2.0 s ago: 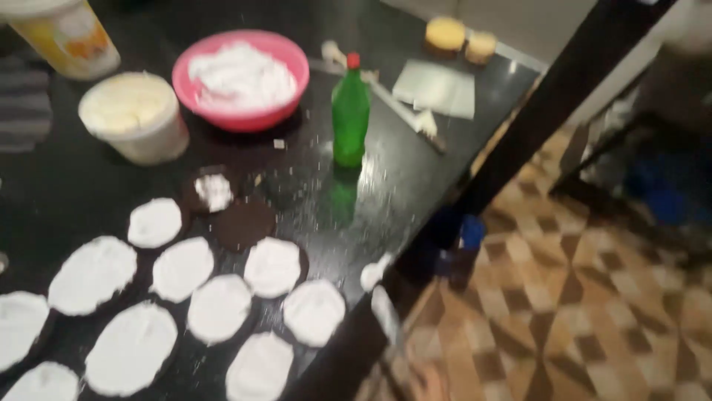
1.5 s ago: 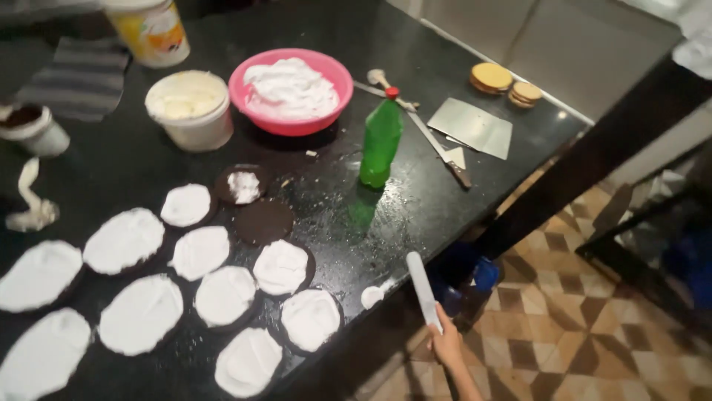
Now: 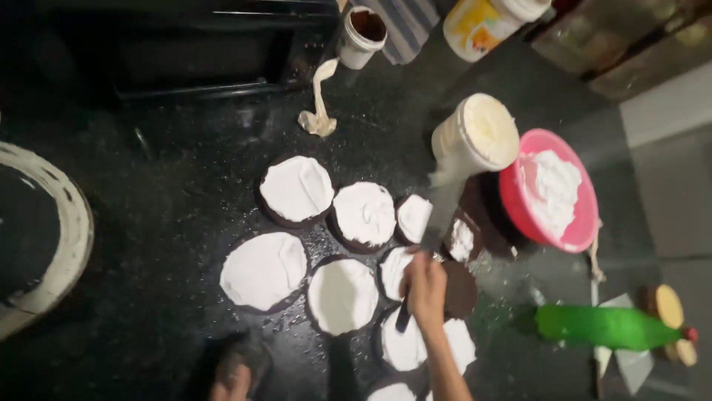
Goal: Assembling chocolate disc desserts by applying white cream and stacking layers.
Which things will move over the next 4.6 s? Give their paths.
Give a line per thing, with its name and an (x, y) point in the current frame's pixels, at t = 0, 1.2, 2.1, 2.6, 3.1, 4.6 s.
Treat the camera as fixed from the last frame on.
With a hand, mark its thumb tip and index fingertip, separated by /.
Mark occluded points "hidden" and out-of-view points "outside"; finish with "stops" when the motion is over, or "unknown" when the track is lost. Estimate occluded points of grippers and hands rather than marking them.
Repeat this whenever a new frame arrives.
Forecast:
metal icing spatula: (428, 245) (552, 375) (564, 370) stops
cream-topped chocolate disc: (457, 345) (457, 345) (444, 330) (467, 400) outside hidden
plain chocolate disc: hidden hidden hidden (494, 342) (494, 342) outside
right hand: (415, 254)/(402, 258) outside/(571, 391) (507, 310)/(490, 313) (542, 386)/(520, 377) outside/(509, 393) outside/(488, 396)

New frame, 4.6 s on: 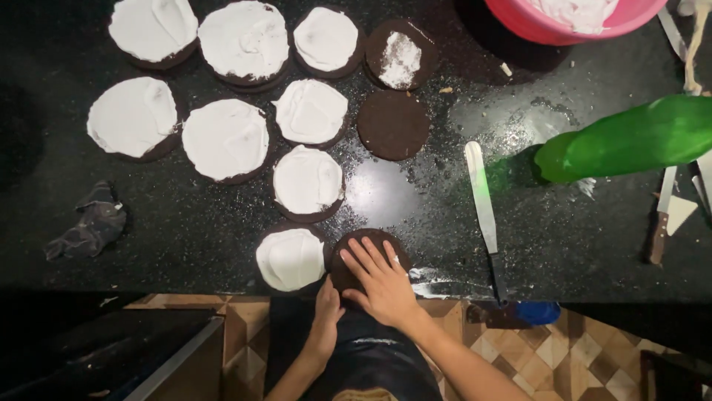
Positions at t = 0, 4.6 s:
metal icing spatula: (487, 223) outside
plain chocolate disc: (369, 262) (438, 97)
right hand: (346, 293)/(346, 251) (586, 35)/(596, 24)

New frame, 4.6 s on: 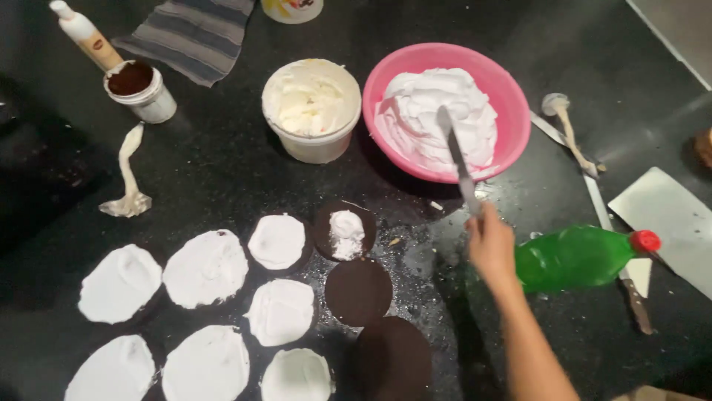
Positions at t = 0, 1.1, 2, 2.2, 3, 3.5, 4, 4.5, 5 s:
metal icing spatula: (463, 178) (436, 242) (367, 244) (361, 244) (356, 253) (358, 254) (370, 283) (366, 299) (374, 294)
right hand: (471, 219)/(474, 208) (451, 289)/(456, 280) (392, 261)/(383, 246) (384, 261)/(375, 245) (378, 269)/(370, 254) (383, 268)/(375, 252) (403, 298)/(391, 284) (398, 317)/(385, 303) (404, 314)/(390, 302)

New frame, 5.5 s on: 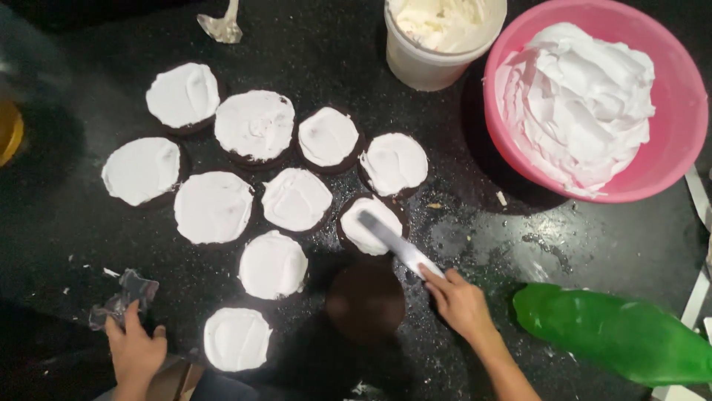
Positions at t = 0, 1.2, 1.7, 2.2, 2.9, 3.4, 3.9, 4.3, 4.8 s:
metal icing spatula: (407, 254) (423, 249) (552, 173) (510, 298) (510, 262) stops
cream-topped chocolate disc: (394, 164) (394, 164) (394, 164) (394, 164) (407, 149) (409, 144) (394, 191) stops
plain chocolate disc: hidden hidden hidden hidden hidden hidden (407, 136) (407, 136) (395, 160)
right hand: (426, 289)/(417, 266) (442, 291)/(435, 270) (532, 218)/(557, 192) (508, 339)/(524, 316) (439, 146)/(455, 139) (442, 131)/(427, 128) (427, 181)/(419, 174) (427, 152)/(443, 133) (412, 179)/(407, 163)

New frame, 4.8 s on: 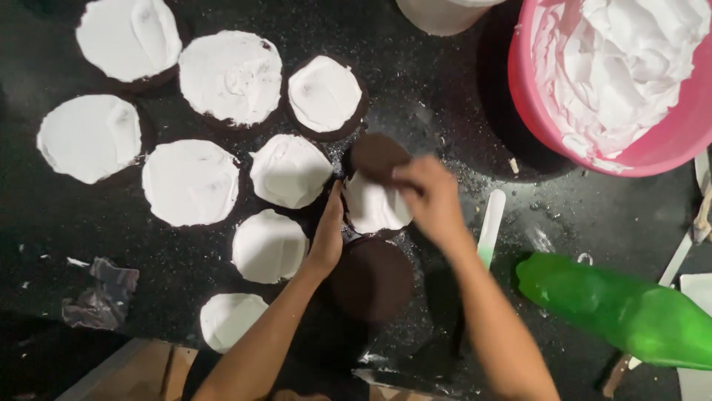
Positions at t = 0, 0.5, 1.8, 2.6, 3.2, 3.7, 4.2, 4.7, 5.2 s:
plain chocolate disc: (380, 158) (376, 206) (384, 222) stops
cream-topped chocolate disc: (269, 246) (269, 246) (268, 334) (239, 369) hidden hidden hidden hidden hidden
plain chocolate disc: hidden hidden (280, 274) (266, 294) (219, 390) (235, 363) (287, 323) (291, 316) (275, 310)
left hand: (336, 203)/(337, 184) (336, 208)/(335, 189) (207, 336)/(229, 308) (192, 394)/(199, 357) (200, 398)/(204, 360) (214, 382)/(215, 345) (258, 313)/(268, 282) (272, 332)/(270, 289) (274, 162)/(283, 149)
right hand: (402, 188)/(398, 170) (365, 250)/(372, 232) (307, 317)/(300, 298) (284, 290)/(294, 274) outside (218, 393)/(210, 362) (266, 335)/(284, 295) (270, 334)/(289, 294) (363, 127)/(385, 119)

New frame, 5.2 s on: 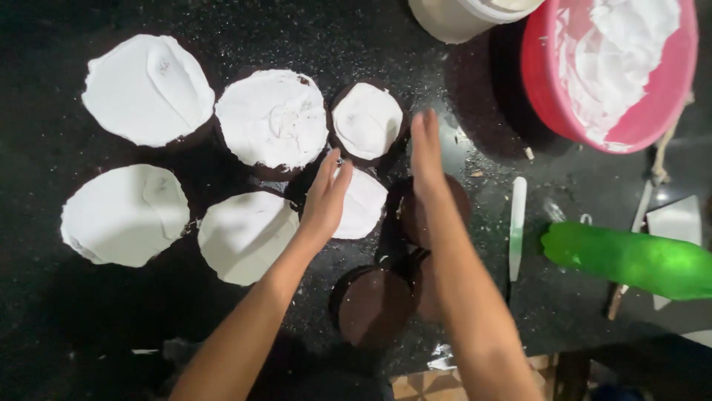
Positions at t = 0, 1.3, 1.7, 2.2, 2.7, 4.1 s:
cream-topped chocolate disc: (367, 120) (364, 269) (358, 211) (347, 202) (348, 200) hidden
plain chocolate disc: hidden (354, 125) (354, 125) (354, 125) (358, 118) (336, 217)
left hand: (346, 168)/(338, 152) (300, 250)/(332, 230) (330, 247)/(340, 237) (346, 245)/(351, 245) (331, 250)/(331, 245) (320, 253)/(314, 238)
right hand: (415, 122)/(427, 111) (426, 205)/(381, 212) (359, 152)/(349, 168) (316, 155)/(320, 172) (377, 98)/(388, 78) (319, 225)/(326, 185)

